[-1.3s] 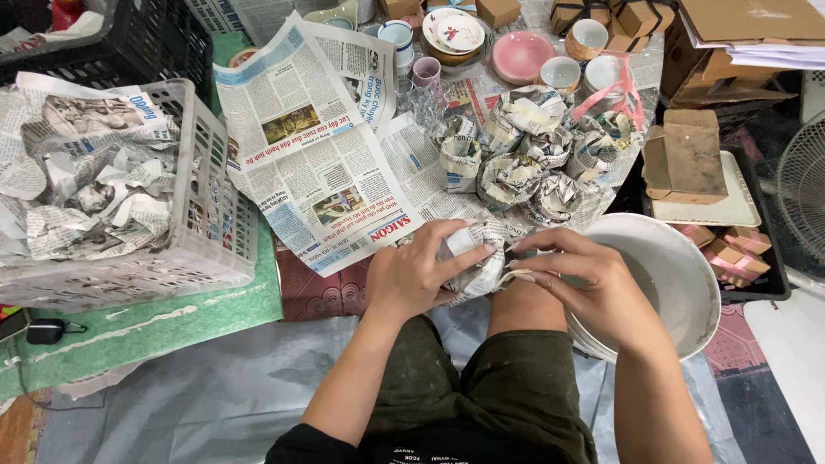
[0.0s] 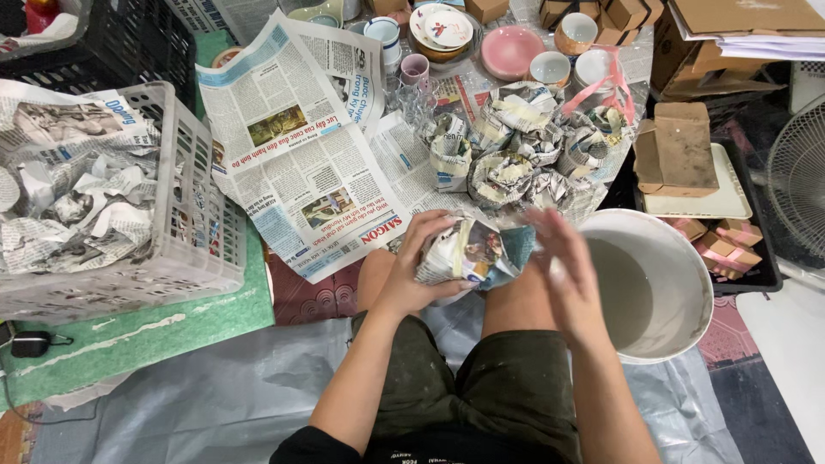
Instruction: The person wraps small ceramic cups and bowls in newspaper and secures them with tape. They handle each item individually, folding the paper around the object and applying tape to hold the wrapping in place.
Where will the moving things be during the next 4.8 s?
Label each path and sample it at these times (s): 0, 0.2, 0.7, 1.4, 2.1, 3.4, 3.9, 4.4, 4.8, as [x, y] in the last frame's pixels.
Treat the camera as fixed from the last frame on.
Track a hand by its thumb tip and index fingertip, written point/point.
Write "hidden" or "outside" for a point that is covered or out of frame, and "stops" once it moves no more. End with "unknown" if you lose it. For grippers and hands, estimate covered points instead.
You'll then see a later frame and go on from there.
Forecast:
newspaper-wrapped cup: [472, 254] [469, 255] [469, 216] [462, 225] [450, 220] [430, 206] [427, 205] stops
left hand: [468, 288]/[454, 225] [473, 291]/[465, 229] [480, 251]/[454, 167] [477, 246]/[443, 193] [437, 219]/[437, 193] [437, 228]/[429, 211] [430, 223]/[430, 218] [427, 218]/[423, 214] [413, 223]/[409, 216]
right hand: [539, 265]/[544, 214] [493, 276]/[501, 221] [498, 215]/[489, 186] [504, 217]/[485, 197] [463, 224]/[460, 191] [444, 199]/[441, 184] [439, 201]/[445, 190] [436, 227]/[432, 213] [439, 228]/[432, 217]

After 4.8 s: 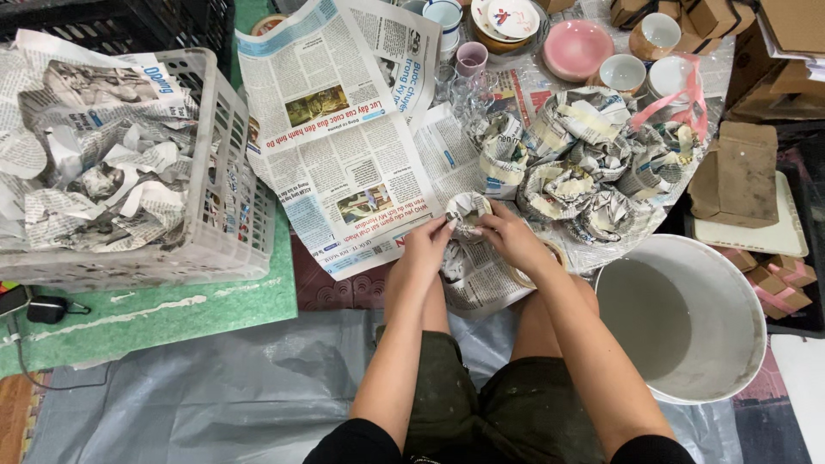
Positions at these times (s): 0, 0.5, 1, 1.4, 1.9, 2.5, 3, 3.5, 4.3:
roll of masking tape: [540, 260] [540, 260] [540, 260] [540, 260] [540, 260] [540, 260] [553, 246] [556, 248] [561, 253]
left hand: [449, 225]/[445, 216] [459, 213]/[446, 210] [451, 199]/[451, 186] [459, 202]/[452, 194] [460, 199]/[447, 193] [485, 259]/[483, 245] [511, 255]/[511, 231] [515, 250]/[502, 242] [528, 235]/[512, 238]
right hand: [479, 234]/[472, 221] [480, 232]/[476, 222] [477, 226]/[481, 197] [478, 228]/[476, 209] [476, 229]/[471, 221] [559, 247]/[568, 235] [563, 260]/[579, 242] [558, 264]/[571, 246] [558, 263]/[569, 247]

